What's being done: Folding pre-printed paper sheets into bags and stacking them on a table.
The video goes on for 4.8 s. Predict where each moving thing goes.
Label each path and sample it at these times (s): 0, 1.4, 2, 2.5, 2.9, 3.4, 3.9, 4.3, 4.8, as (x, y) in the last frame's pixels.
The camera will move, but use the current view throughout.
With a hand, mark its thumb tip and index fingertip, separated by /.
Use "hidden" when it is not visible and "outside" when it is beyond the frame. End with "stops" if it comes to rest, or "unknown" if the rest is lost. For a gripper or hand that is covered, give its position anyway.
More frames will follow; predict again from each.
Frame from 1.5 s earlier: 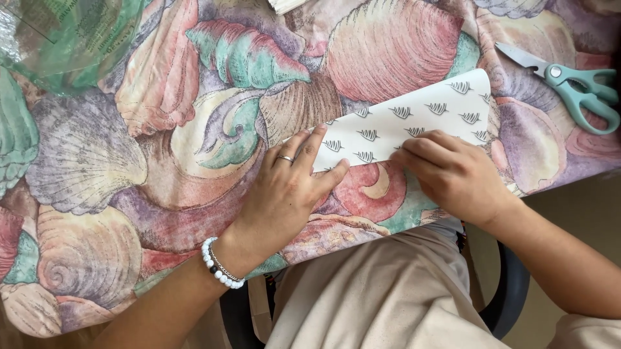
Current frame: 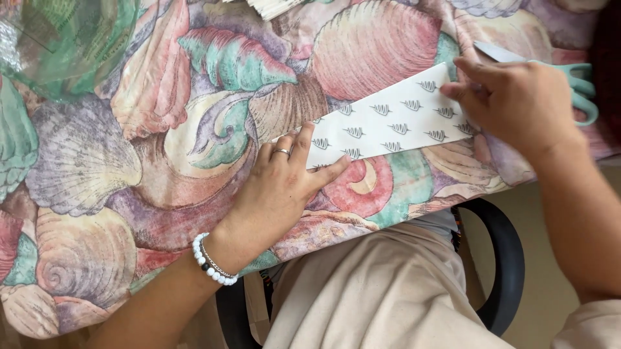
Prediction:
folded leaf-print paper bag: (380, 124) (381, 120) (384, 113) (385, 116) (385, 116) (377, 118) (381, 115) (385, 112) (374, 127)
left hand: (299, 174)/(349, 157) (339, 165)/(351, 158) (340, 157)/(358, 151) (333, 155)/(360, 148) (335, 153)/(358, 145) (339, 158)/(359, 147) (339, 157)/(370, 140) (326, 161)/(381, 141) (310, 164)/(335, 133)
right hand: (449, 85)/(458, 69) (415, 148)/(401, 144) (428, 153)/(410, 146) (433, 145)/(427, 142) (438, 144)/(428, 141) (386, 136)/(372, 97) (445, 81)/(444, 77) (428, 143)/(424, 139) (388, 136)/(367, 101)

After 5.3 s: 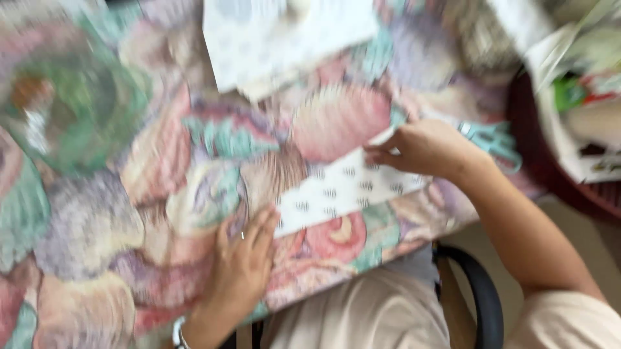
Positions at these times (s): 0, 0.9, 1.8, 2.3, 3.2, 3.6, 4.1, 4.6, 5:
folded leaf-print paper bag: (344, 187) (342, 178) outside outside stops
bunch of printed paper sheets: (289, 29) (289, 29) (289, 29) (289, 29) (289, 29) outside (279, 6) stops
left hand: (269, 245)/(278, 207) (302, 220)/(284, 183) (316, 229)/(295, 179) (306, 223)/(297, 177) (199, 42)/(186, 16) (222, 47)/(207, 43) (241, 62)/(244, 62) (238, 57)/(232, 49) (234, 56)/(230, 51)
right hand: (369, 154)/(370, 147) (351, 148)/(356, 143) outside outside (276, 63)/(258, 54) (278, 38)/(271, 21) (268, 55)/(264, 46) (280, 17)/(281, 15) (267, 36)/(268, 31)

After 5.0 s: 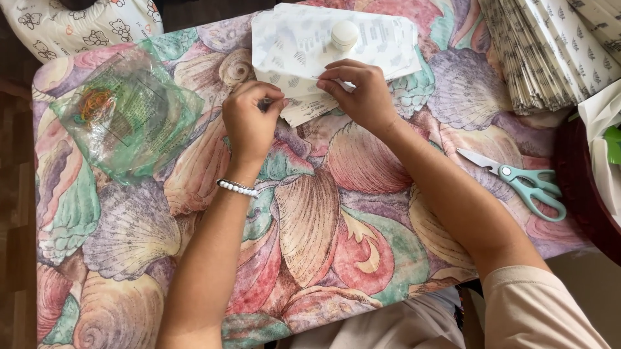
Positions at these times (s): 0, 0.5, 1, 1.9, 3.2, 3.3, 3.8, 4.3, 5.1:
bunch of printed paper sheets: (330, 53) (326, 59) (303, 71) (223, 121) (297, 147) (293, 130) (323, 113) (318, 133) (312, 149)
small white jar: (343, 36) (343, 36) (327, 57) (338, 56) (343, 44) stops
left hand: (284, 99)/(282, 95) (287, 97)/(266, 71) (223, 70)/(260, 75) (182, 149)/(174, 140) (249, 164)/(244, 140) (250, 154)/(244, 129) (264, 137)/(252, 123) (256, 144)/(259, 135) (248, 156)/(244, 173)
right hand: (317, 84)/(318, 79) (315, 85)/(315, 51) (307, 108)/(302, 103) (352, 52)/(352, 43) (386, 200)/(446, 83) (389, 172)/(425, 78) (384, 125)/(412, 79) (395, 133)/(405, 95) (396, 141)/(406, 97)

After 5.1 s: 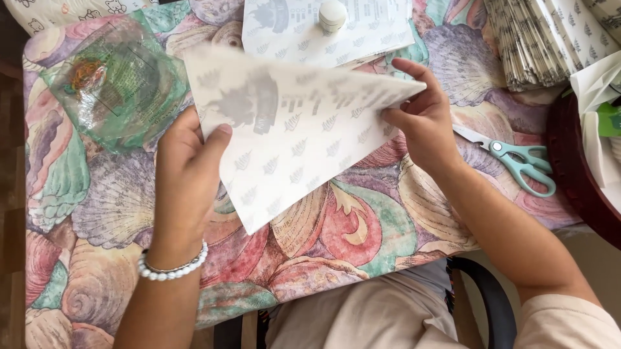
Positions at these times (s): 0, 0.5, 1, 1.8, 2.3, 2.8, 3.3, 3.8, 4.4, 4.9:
bunch of printed paper sheets: (296, 121) (303, 108) (303, 102) (313, 101) (294, 100) (300, 99) (302, 102) (293, 100) (337, 182) (341, 171)
left hand: (229, 122)/(223, 139) (244, 120)/(243, 122) (227, 108)/(233, 108) (238, 117)/(241, 121) (216, 104)/(217, 120) (221, 109)/(223, 115) (222, 111)/(224, 119) (221, 112)/(226, 125) (269, 174)/(250, 150) (274, 129)/(278, 128)
right hand: (382, 116)/(391, 69) (378, 110)/(392, 72) (367, 113)/(387, 73) (376, 118)/(393, 90) (368, 110)/(390, 65) (367, 113)/(387, 69) (372, 99)/(403, 47) (330, 73)/(330, 69) (329, 135)/(326, 133) (337, 125)/(331, 119)

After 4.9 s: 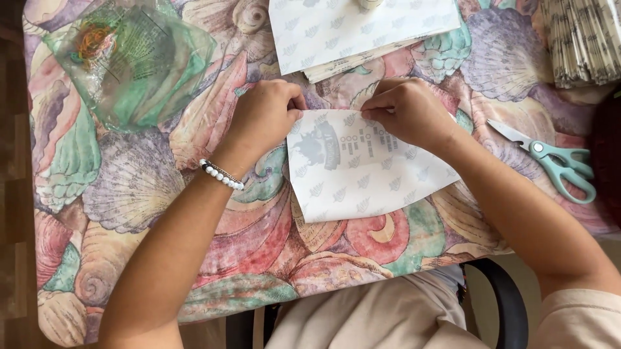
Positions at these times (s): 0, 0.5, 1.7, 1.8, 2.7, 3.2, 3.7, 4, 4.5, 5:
bunch of printed paper sheets: (367, 163) (370, 158) (382, 192) (381, 191) (382, 194) (385, 193) stops
left hand: (297, 114)/(302, 113) (302, 105)/(304, 108) (312, 136)/(317, 142) (314, 138)/(320, 142) (321, 147)/(319, 149) (312, 151)/(330, 143) (337, 165)/(353, 141) (337, 164)/(359, 136) (337, 166)/(365, 138) (342, 169)/(372, 139)
right hand: (366, 114)/(361, 107) (371, 107)/(367, 106) (395, 143)/(397, 145) (397, 144)/(397, 146) (390, 152)/(365, 144) (390, 152)/(365, 145) (441, 137)/(426, 143) (462, 145)/(419, 137) (450, 154)/(410, 139) (448, 156)/(408, 137)

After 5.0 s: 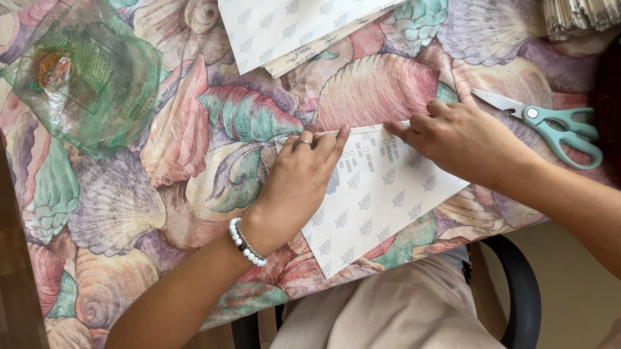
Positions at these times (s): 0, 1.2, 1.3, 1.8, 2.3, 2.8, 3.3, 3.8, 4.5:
bunch of printed paper sheets: (371, 186) (374, 184) (375, 184) (376, 186) (375, 187) (376, 186) (377, 186) (376, 186) (364, 57)
left hand: (319, 163)/(346, 127) (330, 160)/(353, 126) (335, 157)/(353, 126) (341, 164)/(362, 126) (357, 155)/(367, 132) (361, 159)/(384, 124) (367, 157)/(393, 125) (394, 151)/(381, 116) (308, 81)/(307, 79)
right hand: (432, 135)/(387, 120) (436, 128)/(413, 121) (440, 127)/(418, 125) (430, 133)/(406, 111) (440, 131)/(422, 121) (439, 131)/(435, 130) (461, 139)/(439, 132) (503, 154)/(504, 133) (418, 93)/outside

